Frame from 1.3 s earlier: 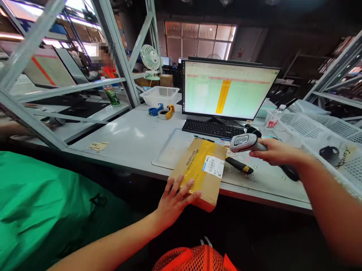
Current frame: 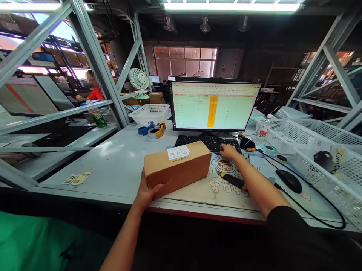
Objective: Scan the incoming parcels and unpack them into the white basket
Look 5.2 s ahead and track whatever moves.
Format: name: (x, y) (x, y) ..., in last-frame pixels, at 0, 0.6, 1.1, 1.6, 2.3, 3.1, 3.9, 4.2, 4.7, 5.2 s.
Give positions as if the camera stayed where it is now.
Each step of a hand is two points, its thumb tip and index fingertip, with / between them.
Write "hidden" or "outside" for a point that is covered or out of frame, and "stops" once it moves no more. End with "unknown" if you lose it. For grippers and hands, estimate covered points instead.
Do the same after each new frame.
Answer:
brown cardboard box with yellow tape: (178, 168) (175, 169) (174, 173) (174, 172) (172, 168) (171, 167) (166, 171) (170, 173) (170, 169) (173, 182)
black and yellow utility knife: (232, 180) (232, 180) (235, 185) (222, 178) (240, 200) (211, 175) (161, 156) (195, 161) (244, 169) (236, 191)
left hand: (163, 182)/(151, 164) (155, 170)/(145, 159) (156, 162)/(155, 168) (161, 153)/(166, 156) (139, 168)/(138, 165) (174, 173)/(171, 165) (175, 173)/(171, 169) (176, 174)/(171, 170) (172, 165)/(170, 164) (179, 170)/(164, 162)
right hand: (221, 151)/(221, 151) (222, 157)/(222, 153) (222, 170)/(219, 172) (205, 158)/(210, 165) (222, 173)/(222, 179) (197, 158)/(200, 163) (163, 156)/(169, 153) (147, 161)/(149, 158) (217, 170)/(219, 171) (181, 187)/(181, 178)

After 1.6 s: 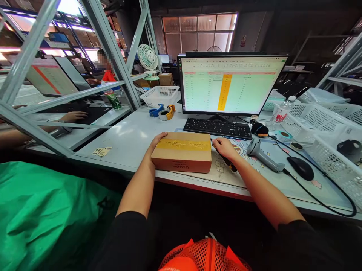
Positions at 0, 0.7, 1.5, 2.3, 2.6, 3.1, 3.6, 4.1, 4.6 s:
brown cardboard box with yellow tape: (182, 152) (180, 148) (179, 146) (175, 150) (179, 152) (179, 148) (181, 160) (185, 164) (178, 164)
black and yellow utility knife: (227, 160) (243, 180) (217, 156) (170, 134) (202, 142) (252, 153) (241, 171) stops
left hand: (170, 133)/(175, 137) (151, 145)/(150, 143) (182, 152)/(179, 145) (183, 152)/(179, 148) (184, 153)/(179, 150) (180, 145)/(178, 144) (186, 150)/(173, 142) (185, 149)/(185, 146) (171, 135)/(166, 137)
right hand: (213, 140)/(217, 147) (228, 155)/(228, 162) (205, 140)/(207, 145) (171, 136)/(177, 134) (157, 140)/(159, 138) (224, 152)/(226, 154) (187, 163)/(188, 157) (186, 166)/(190, 168) (178, 164)/(181, 157)

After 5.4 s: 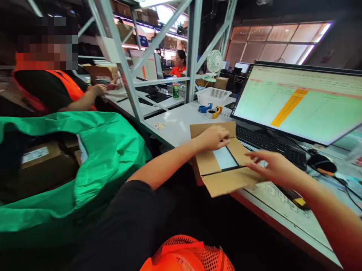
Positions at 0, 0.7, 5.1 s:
white product box: (225, 157) (225, 157) (239, 134)
left hand: (229, 142)/(227, 141) (184, 158)/(187, 161) (218, 140)/(217, 140)
right hand: (246, 164)/(244, 157) (261, 145)/(254, 143) (321, 196)/(329, 187)

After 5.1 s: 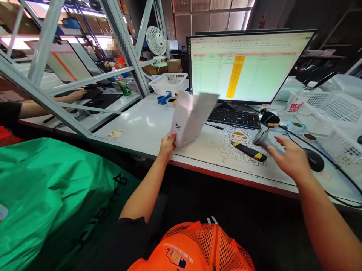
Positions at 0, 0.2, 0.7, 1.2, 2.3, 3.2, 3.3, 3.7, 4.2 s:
gray barcode scanner: (267, 141) (266, 141) (255, 153) (263, 144) (248, 148) (264, 136) (265, 136) (275, 144) (275, 144)
white product box: (192, 118) (188, 113) (207, 119) (191, 122) (208, 118) (182, 125) (185, 125) (183, 126) (181, 124)
left hand: (176, 131)/(179, 130) (176, 132)/(183, 132) (193, 134)/(198, 133) (180, 135)/(184, 134) (194, 133)/(199, 133) (175, 136)/(173, 134) stops
right hand: (268, 148)/(273, 138) (262, 147)/(270, 141) (254, 161)/(250, 153) (259, 152)/(259, 150) (248, 156)/(246, 152) (263, 144)/(270, 137) (263, 141)/(272, 134) (235, 122)/(236, 123) (226, 116)/(229, 117)

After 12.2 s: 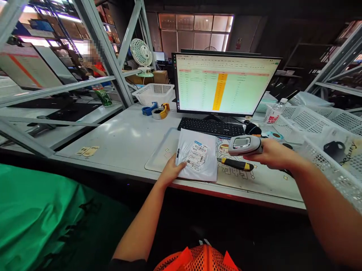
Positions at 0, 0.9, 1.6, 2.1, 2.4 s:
black and yellow utility knife: (236, 164) (236, 164) (236, 164) (224, 151) (177, 154)
white plastic mailer: (197, 156) (195, 157) (185, 147) (192, 167) (192, 171)
left hand: (187, 163)/(185, 154) (185, 161)/(183, 154) (176, 158)/(174, 152) (170, 175)/(178, 170) (169, 176)/(177, 173)

